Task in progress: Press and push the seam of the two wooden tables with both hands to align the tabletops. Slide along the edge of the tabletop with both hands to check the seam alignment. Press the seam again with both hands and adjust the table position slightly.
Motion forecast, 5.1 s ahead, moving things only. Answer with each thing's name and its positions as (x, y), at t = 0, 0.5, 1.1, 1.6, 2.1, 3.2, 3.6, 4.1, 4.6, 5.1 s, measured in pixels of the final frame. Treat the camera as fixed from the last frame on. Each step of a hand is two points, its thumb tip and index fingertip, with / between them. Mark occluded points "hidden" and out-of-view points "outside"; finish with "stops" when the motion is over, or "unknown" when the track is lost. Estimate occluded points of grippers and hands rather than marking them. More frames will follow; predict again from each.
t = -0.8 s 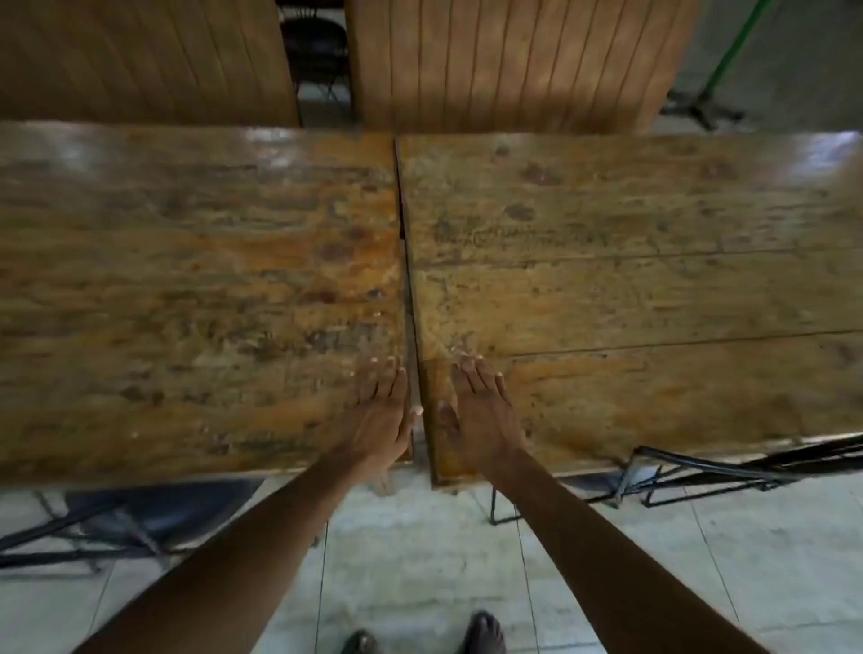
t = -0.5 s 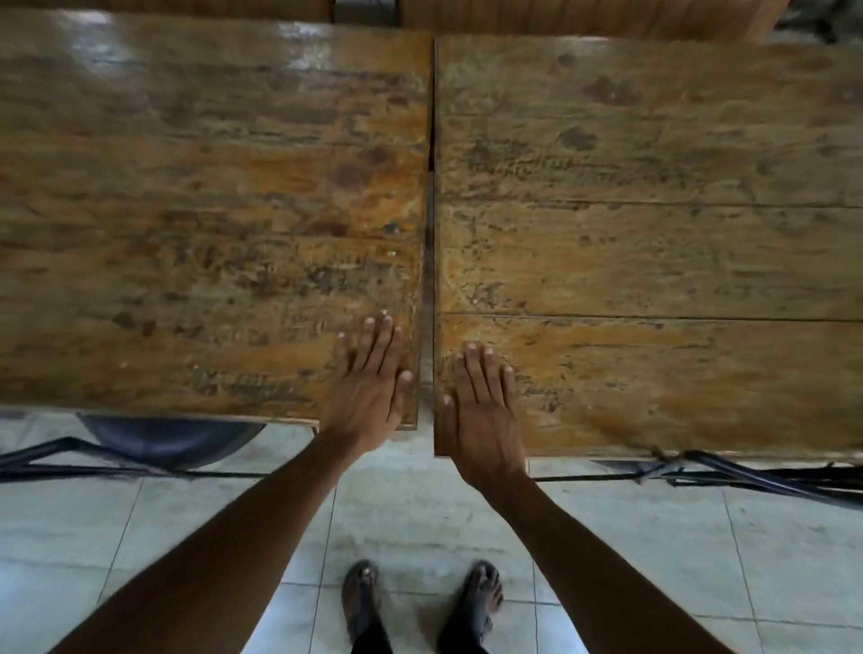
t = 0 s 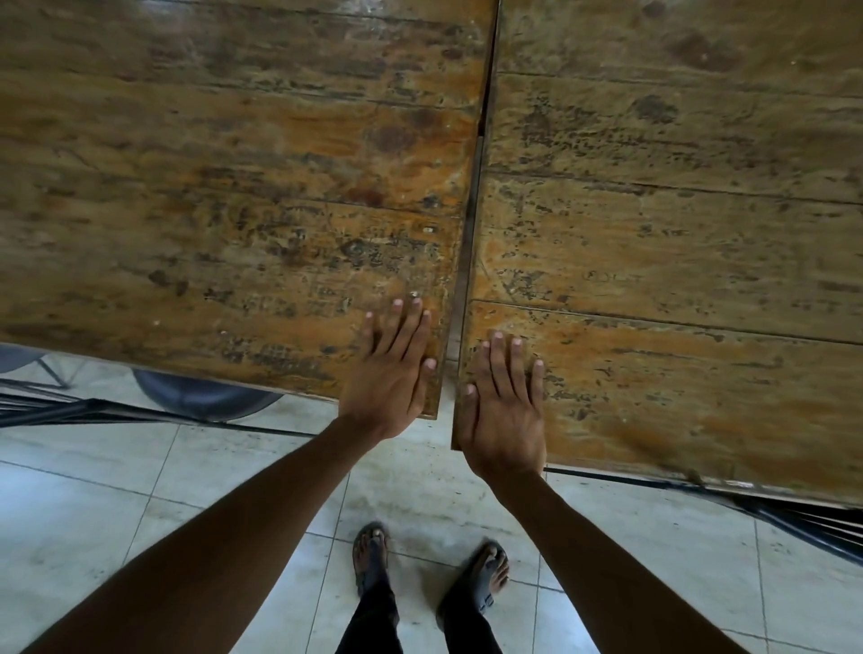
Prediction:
worn olive-brown wooden table: (688, 229) (674, 227) (724, 235) (606, 247) hidden hidden hidden hidden hidden hidden
left hand: (429, 358)/(422, 313) (429, 358)/(422, 315) (436, 358)/(426, 309) (134, 338)/(82, 248) outside outside outside outside outside outside
right hand: (474, 388)/(491, 343) (461, 357)/(479, 317) (454, 350)/(467, 307) (167, 324)/(183, 237) outside outside outside outside outside outside

